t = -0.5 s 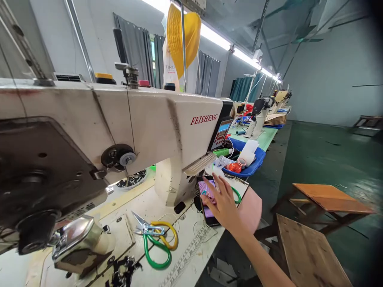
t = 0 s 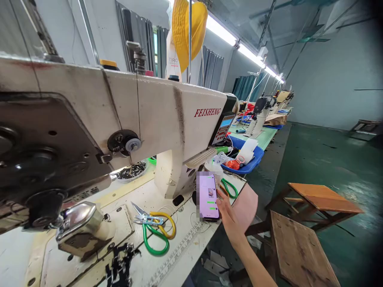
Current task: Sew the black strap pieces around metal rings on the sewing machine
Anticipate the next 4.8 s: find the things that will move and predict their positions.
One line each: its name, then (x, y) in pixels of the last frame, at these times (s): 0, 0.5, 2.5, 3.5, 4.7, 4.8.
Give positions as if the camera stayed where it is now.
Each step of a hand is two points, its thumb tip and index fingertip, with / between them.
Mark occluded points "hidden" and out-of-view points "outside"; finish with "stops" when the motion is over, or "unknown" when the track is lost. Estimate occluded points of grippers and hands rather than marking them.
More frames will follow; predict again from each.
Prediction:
black strap piece with metal ring: hidden hidden outside (49, 248) (55, 224) (54, 224)
right hand: (217, 199)/(216, 186) (181, 247)/(175, 239) outside (48, 245)/(55, 249) (104, 223)/(83, 222) (114, 235)/(98, 236)

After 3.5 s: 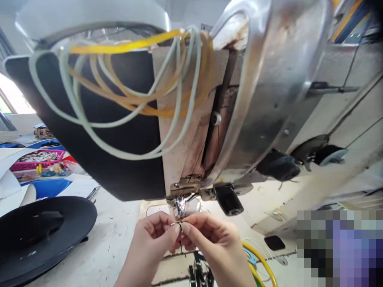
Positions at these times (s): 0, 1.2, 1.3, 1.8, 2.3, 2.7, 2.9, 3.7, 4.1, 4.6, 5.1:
black strap piece with metal ring: (180, 227) (176, 206) (173, 204) hidden hidden hidden hidden hidden hidden hidden hidden
black strap piece with metal ring: hidden hidden hidden outside outside outside outside outside outside outside (183, 216)
left hand: (184, 227)/(176, 235) (177, 204)/(171, 210) (174, 211)/(170, 216) outside/(194, 284) outside outside outside outside outside outside (183, 215)/(174, 225)
right hand: (184, 226)/(182, 231) (220, 231)/(206, 220) (227, 252)/(214, 243) outside outside outside outside outside outside outside (193, 225)/(187, 223)

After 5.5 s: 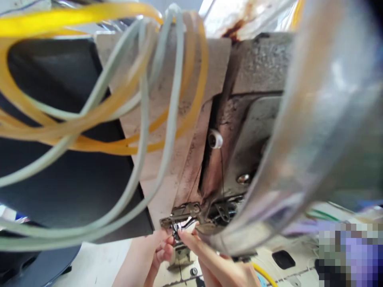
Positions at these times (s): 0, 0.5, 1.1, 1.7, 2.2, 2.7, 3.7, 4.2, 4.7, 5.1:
black strap piece with metal ring: hidden hidden outside outside outside outside outside outside (181, 272) (176, 232)
left hand: (179, 229)/(168, 231) (174, 226)/(170, 229) outside outside outside outside outside outside unknown
right hand: (204, 249)/(180, 239) (204, 252)/(179, 234) outside outside outside outside outside outside (185, 273)/outside (202, 247)/(183, 240)

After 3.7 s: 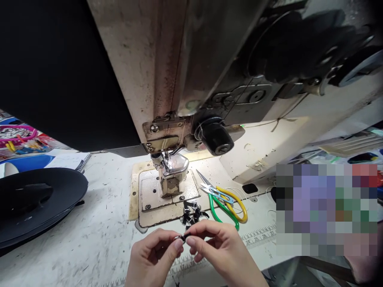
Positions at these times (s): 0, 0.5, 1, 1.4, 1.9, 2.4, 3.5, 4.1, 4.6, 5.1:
black strap piece with metal ring: (183, 238) (178, 239) (171, 190) (167, 167) (166, 168) hidden hidden hidden hidden hidden
right hand: (184, 238)/(183, 239) (180, 234)/(183, 243) (174, 188)/(176, 198) (188, 173)/(173, 170) (185, 176)/(170, 167) (203, 222)/(203, 223) (203, 253)/(189, 247) (202, 240)/(188, 227) (187, 237)/(182, 233) (183, 237)/(183, 242)

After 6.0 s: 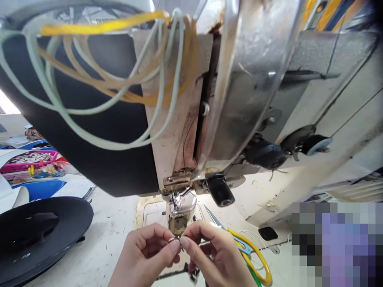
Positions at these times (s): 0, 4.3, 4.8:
right hand: (180, 236)/(182, 249) (198, 259)/(197, 265) (204, 259)/(200, 250)

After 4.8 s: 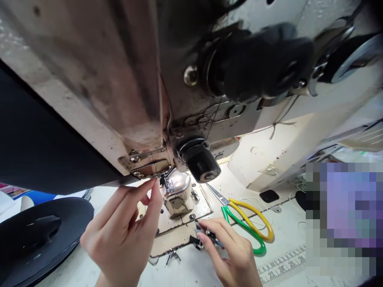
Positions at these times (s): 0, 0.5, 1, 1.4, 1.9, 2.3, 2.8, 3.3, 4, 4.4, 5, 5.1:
small thread snips: (209, 236) (208, 235) (192, 187) (208, 225) (197, 198) (196, 199) (196, 200) (188, 199) (217, 186) (212, 189) (208, 185) (210, 185)
left hand: (151, 190)/(154, 187) (151, 187)/(156, 184) (157, 183)/(158, 180) (171, 215)/(185, 203) (158, 185)/(162, 188) (159, 184)/(162, 186) (159, 184)/(164, 186) (162, 181)/(164, 187) (161, 181)/(162, 176) (152, 188)/(157, 189) (154, 194)/(156, 184) (156, 190)/(162, 188)
right hand: (205, 234)/(200, 225) (205, 234)/(200, 226) (175, 182)/(167, 170) (183, 210)/(174, 220) (179, 186)/(172, 187) (178, 187)/(172, 186) (179, 187)/(172, 188) (179, 187)/(170, 188) (191, 177)/(190, 177) (192, 177)/(193, 187) (190, 180)/(197, 189) (190, 178)/(202, 194)

